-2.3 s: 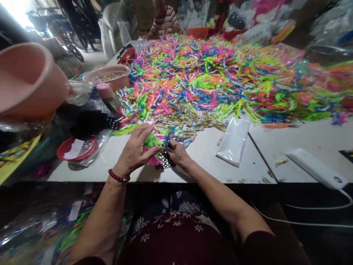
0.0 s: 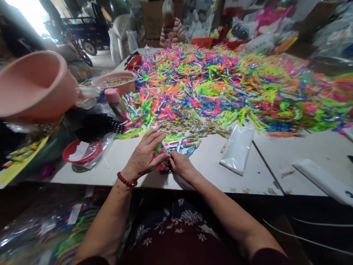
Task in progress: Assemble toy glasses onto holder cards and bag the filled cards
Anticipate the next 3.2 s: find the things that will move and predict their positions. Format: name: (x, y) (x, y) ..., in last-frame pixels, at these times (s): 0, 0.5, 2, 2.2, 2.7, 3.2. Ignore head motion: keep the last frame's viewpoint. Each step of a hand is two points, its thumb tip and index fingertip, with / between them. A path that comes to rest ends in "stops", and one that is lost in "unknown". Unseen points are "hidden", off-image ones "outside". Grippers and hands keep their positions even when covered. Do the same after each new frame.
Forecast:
black perforated holder card: (166, 166) (172, 166) (172, 164) (171, 163) (174, 164) (176, 164)
blue toy glasses: hidden hidden (171, 147) (168, 160) hidden hidden
blue toy glasses: hidden hidden (196, 152) (196, 152) (196, 152) (191, 159)
left hand: (169, 155)/(169, 134) (168, 150)/(171, 137) (170, 150)/(171, 136) (172, 151)/(175, 137) (164, 148)/(170, 137) (166, 150)/(169, 147)
right hand: (170, 158)/(169, 159) (170, 157)/(169, 157) (173, 160)/(172, 160) (171, 162)/(168, 160) (182, 145)/(178, 144) (193, 142)/(197, 145)

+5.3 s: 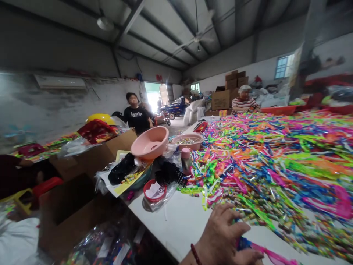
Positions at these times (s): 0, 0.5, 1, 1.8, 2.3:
black perforated holder card: hidden (253, 261) outside outside outside
blue toy glasses: hidden hidden outside outside (266, 262)
left hand: outside/(251, 232) (248, 248)/(253, 230) (248, 244)/(255, 230) (260, 247)/(255, 226) (260, 246)/(255, 226)

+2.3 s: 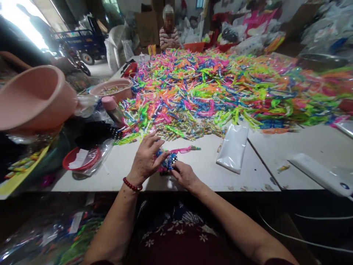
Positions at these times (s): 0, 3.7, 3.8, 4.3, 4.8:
black perforated holder card: (170, 163) (171, 158) (170, 156) (173, 157) (174, 160)
blue toy glasses: (168, 159) (166, 157) (163, 154) (164, 156) hidden
left hand: (168, 152)/(166, 141) (173, 178)/(169, 141) (169, 176)/(166, 140) (168, 177)/(169, 141) (166, 154)/(167, 143)
right hand: (172, 170)/(171, 170) (169, 169)/(167, 169) (172, 169)/(169, 167) (171, 168)/(170, 169) (184, 157)/(180, 154)

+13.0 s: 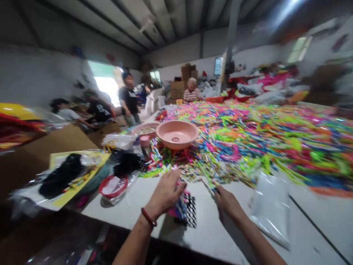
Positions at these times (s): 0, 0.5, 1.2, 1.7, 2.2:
green toy glasses: (209, 185) (207, 179) (191, 190) (190, 198) hidden
right hand: (216, 193)/(213, 193) (203, 194)/(204, 196) (192, 201)/(192, 202) (190, 201)/(190, 201) (212, 188)/(211, 188)

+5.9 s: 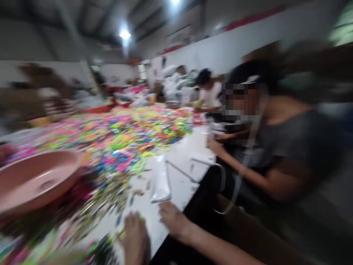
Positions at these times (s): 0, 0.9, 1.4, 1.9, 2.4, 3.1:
yellow-green toy glasses: (122, 237) (123, 222) (140, 221) (141, 229) (137, 240) (133, 252)
left hand: (170, 218)/(167, 205) (135, 239)/(134, 225) (136, 238)/(136, 230) (147, 236)/(140, 235) (142, 243)/(144, 246) (134, 239)/(131, 242)

